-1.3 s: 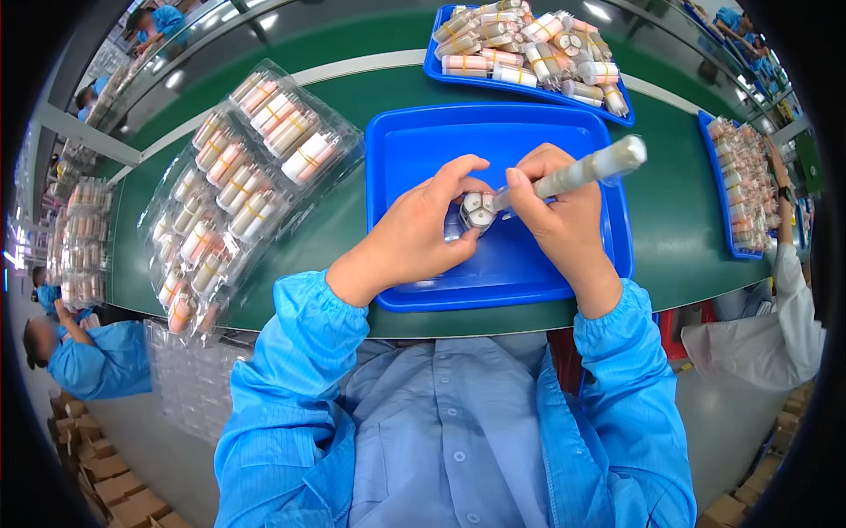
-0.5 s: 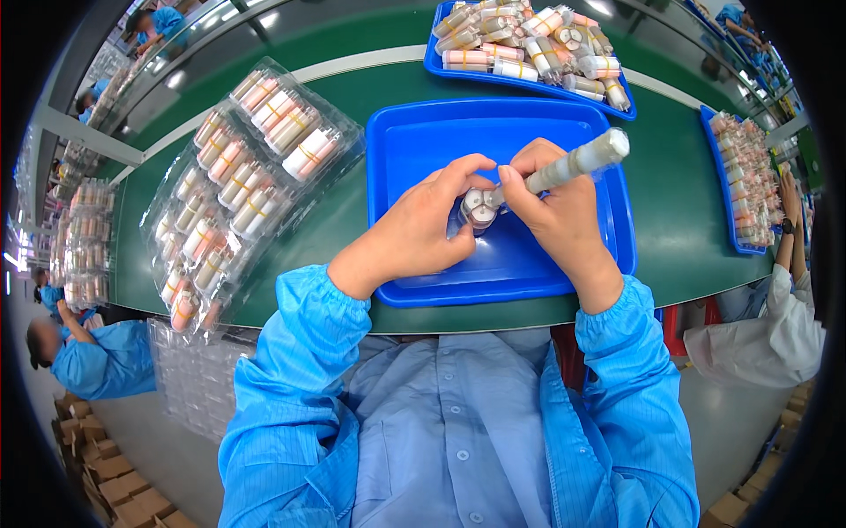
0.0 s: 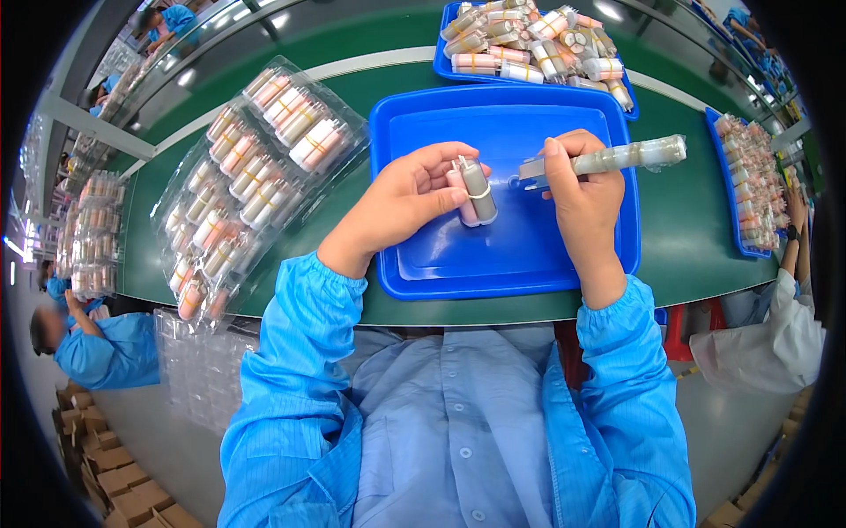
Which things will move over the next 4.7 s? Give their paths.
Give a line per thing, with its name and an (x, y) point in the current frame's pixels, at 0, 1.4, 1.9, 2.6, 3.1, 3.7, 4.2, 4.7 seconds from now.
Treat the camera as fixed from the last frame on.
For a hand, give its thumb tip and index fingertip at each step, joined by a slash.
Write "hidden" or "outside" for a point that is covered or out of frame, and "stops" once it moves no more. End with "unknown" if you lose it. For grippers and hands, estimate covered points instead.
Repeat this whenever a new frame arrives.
tape-wrapped hand tool: (603, 160) (556, 353) (538, 339) (599, 345) hidden hidden (591, 125) (553, 186)
empty blue tray: (505, 193) (488, 193) (507, 212) (510, 90) hidden hidden hidden hidden
blue tray of tube bundles: (537, 50) (537, 50) (537, 50) (537, 50) (537, 50) (537, 50) (536, 47) (506, 85)
left hand: (470, 195)/(479, 155) (189, 153)/(184, 132) (438, 318)/(450, 281) (316, 182)/(316, 183) (470, 143)/(476, 119) (474, 148)/(484, 126) (500, 121)/(497, 84) (457, 127)/(447, 109)
right hand: (542, 143)/(547, 159) (567, 300)/(564, 279) (566, 324)/(566, 305) (622, 286)/(620, 276) unknown

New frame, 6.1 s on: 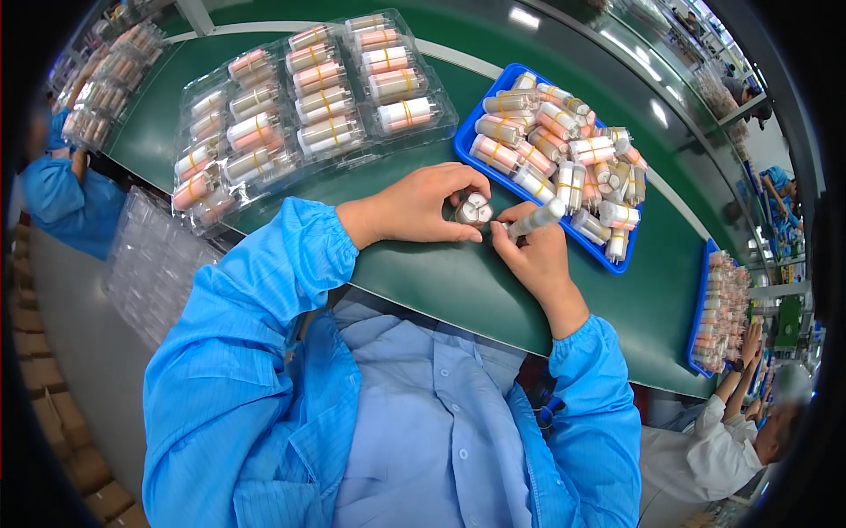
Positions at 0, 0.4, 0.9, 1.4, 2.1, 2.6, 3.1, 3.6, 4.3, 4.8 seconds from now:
tape-wrapped hand tool: (531, 220) (588, 243) (563, 227) (578, 233) (578, 226) (563, 232) (602, 219) (603, 218) (579, 224) (573, 222)
banded tube bundle: (472, 210) (477, 235) (473, 231) (481, 230) (480, 222) (479, 230) (422, 163) (411, 162) stops
banded tube bundle: (500, 131) (500, 131) (500, 131) (500, 131) (500, 131) (500, 131) (500, 131) (498, 166) (493, 220) (497, 223)
left hand: (472, 237)/(484, 198) (478, 267)/(486, 223) (484, 259)/(485, 215) (474, 251)/(499, 208) (473, 244)/(499, 196) (480, 252)/(504, 205) (431, 184)/(434, 151) (512, 152)/(526, 129) (488, 236)/(502, 199) (497, 240)/(509, 201)
right hand: (491, 227)/(503, 225) (527, 223)/(531, 227) (507, 209)/(514, 216) (518, 210)/(524, 219) (520, 206)/(524, 213) (506, 211)/(512, 217) (555, 193)/(555, 203) (560, 192)/(560, 202) (530, 204)/(535, 212) (525, 206)/(530, 214)

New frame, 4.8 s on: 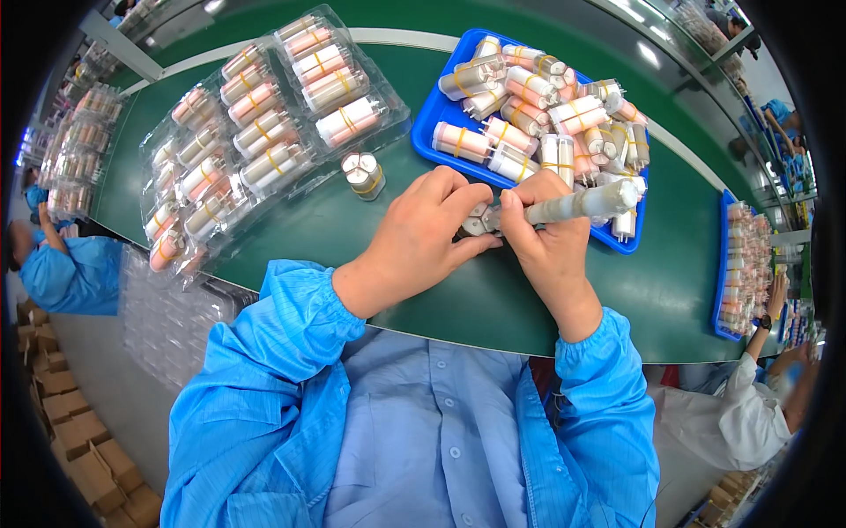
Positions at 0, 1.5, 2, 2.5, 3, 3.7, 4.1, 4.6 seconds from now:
tape-wrapped hand tool: (566, 207) (562, 198) (583, 185) (550, 188) (543, 196) (550, 199) (543, 204) (541, 197)
banded tube bundle: (477, 219) (470, 222) (444, 236) (327, 205) (364, 190) hidden hidden hidden
left hand: (482, 238)/(486, 193) (474, 243)/(484, 181) (435, 235)/(449, 185) (341, 213)/(322, 162) (378, 191)/(362, 154) (202, 110)/(212, 90) (172, 152)/(173, 130) (199, 111)/(210, 100)
right hand: (505, 197)/(513, 205) (500, 191)/(507, 200) (524, 171)/(521, 184) (503, 179)/(509, 196) (493, 192)/(504, 204) stops

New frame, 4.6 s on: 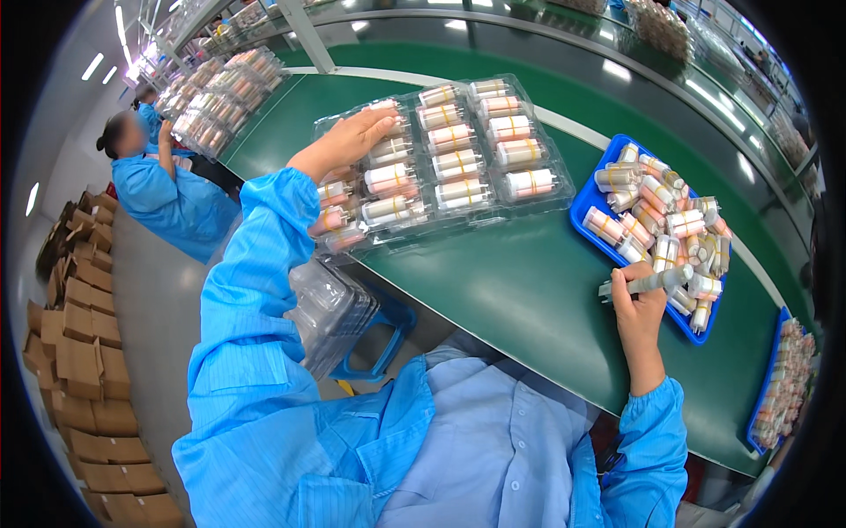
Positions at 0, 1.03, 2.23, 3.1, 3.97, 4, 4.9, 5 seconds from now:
tape-wrapped hand tool: (646, 284) (633, 279) (675, 289) (666, 288) (690, 282) (690, 281) (687, 291) (676, 294)
banded tube bundle: hidden (625, 192) (597, 285) (593, 291) hidden hidden (533, 234) (533, 234)
banded tube bundle: (604, 226) (604, 226) (604, 226) (604, 226) (604, 226) (604, 226) (598, 274) (593, 288)
left hand: (390, 120)/(395, 115) (617, 191)/(629, 166) (594, 302)/(615, 255) (588, 306)/(616, 255) (548, 237)/(559, 209) (558, 236)/(569, 210) (592, 286)/(615, 249) (585, 299)/(609, 263)
right hand: (615, 273)/(620, 284) (602, 276)/(610, 281) (633, 269)/(635, 277) (625, 272)/(628, 278) (657, 258)/(648, 264) (657, 258)/(648, 265) (647, 266)/(647, 274) (636, 271)/(638, 277)

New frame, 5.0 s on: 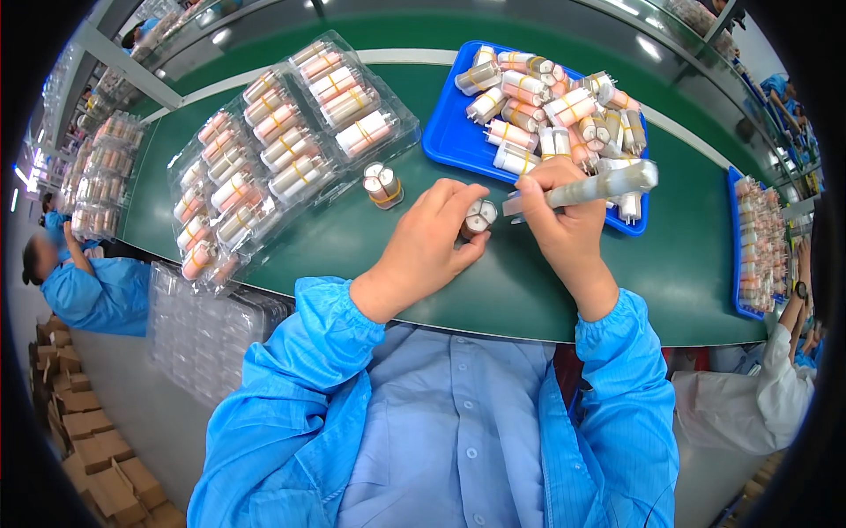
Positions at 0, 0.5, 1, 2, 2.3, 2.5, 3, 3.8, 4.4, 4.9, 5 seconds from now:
tape-wrapped hand tool: (582, 191) (556, 197) (558, 190) (552, 191) (585, 171) (572, 175) (556, 182) (560, 196) (548, 188) (543, 171) (543, 172)
banded tube bundle: (383, 186) (383, 186) (383, 186) (383, 186) (383, 186) (383, 186) (388, 186) (196, 152) hidden hidden hidden
banded tube bundle: (477, 218) (481, 221) (478, 222) (479, 221) (458, 233) (381, 239) (377, 182) hidden hidden hidden hidden
left hand: (476, 231)/(485, 184) (482, 235)/(488, 192) (477, 241)/(484, 174) (482, 240)/(485, 183) (456, 241)/(455, 194) (390, 245)/(384, 203) (387, 189)/(371, 159) (192, 131)/(193, 130) (227, 134)/(213, 130) (168, 147)/(170, 141) (158, 178)/(161, 172)
right hand: (519, 182)/(525, 188) (498, 196)/(510, 199) (506, 187)/(515, 195) (499, 190)/(507, 195) (529, 164)/(527, 175) (518, 169)/(519, 183) (512, 180)/(519, 192) (510, 192)/(519, 201) (507, 184)/(517, 192) (505, 173)/(516, 182) (509, 174)/(519, 184)

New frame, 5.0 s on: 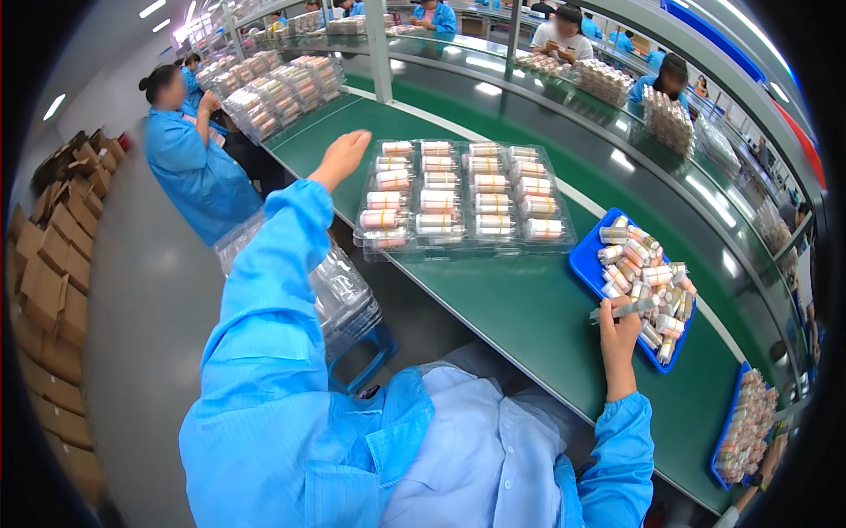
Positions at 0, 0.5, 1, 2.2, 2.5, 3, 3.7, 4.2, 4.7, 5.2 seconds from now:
tape-wrapped hand tool: (625, 310) (630, 308) (624, 315) (374, 297) (382, 319) (457, 378) (594, 341) (587, 332) (637, 327) (646, 342)
empty clear blister tray: (293, 271) (291, 273) (289, 274) (188, 210) (257, 110) (469, 191) (486, 190) stops
banded tube bundle: hidden hidden hidden hidden hidden hidden hidden hidden (594, 303) (592, 326)
left hand: (366, 139)/(365, 137) (339, 325)/(335, 315) (325, 301)/(323, 301) (173, 220)/(176, 213) (235, 200)/(239, 191) (356, 185)/(365, 187) (438, 194)/(461, 188) (614, 244)/(623, 231) (592, 315)/(601, 290) (584, 339)/(603, 313)
right hand: (606, 302)/(607, 312) (607, 300)/(608, 310) (601, 305)/(600, 314) (350, 307)/(348, 312) (372, 341)/(376, 342) (431, 384)/(432, 378) (573, 330)/(581, 327) (573, 333)/(583, 333) (608, 314)/(611, 315) (614, 317)/(620, 319)

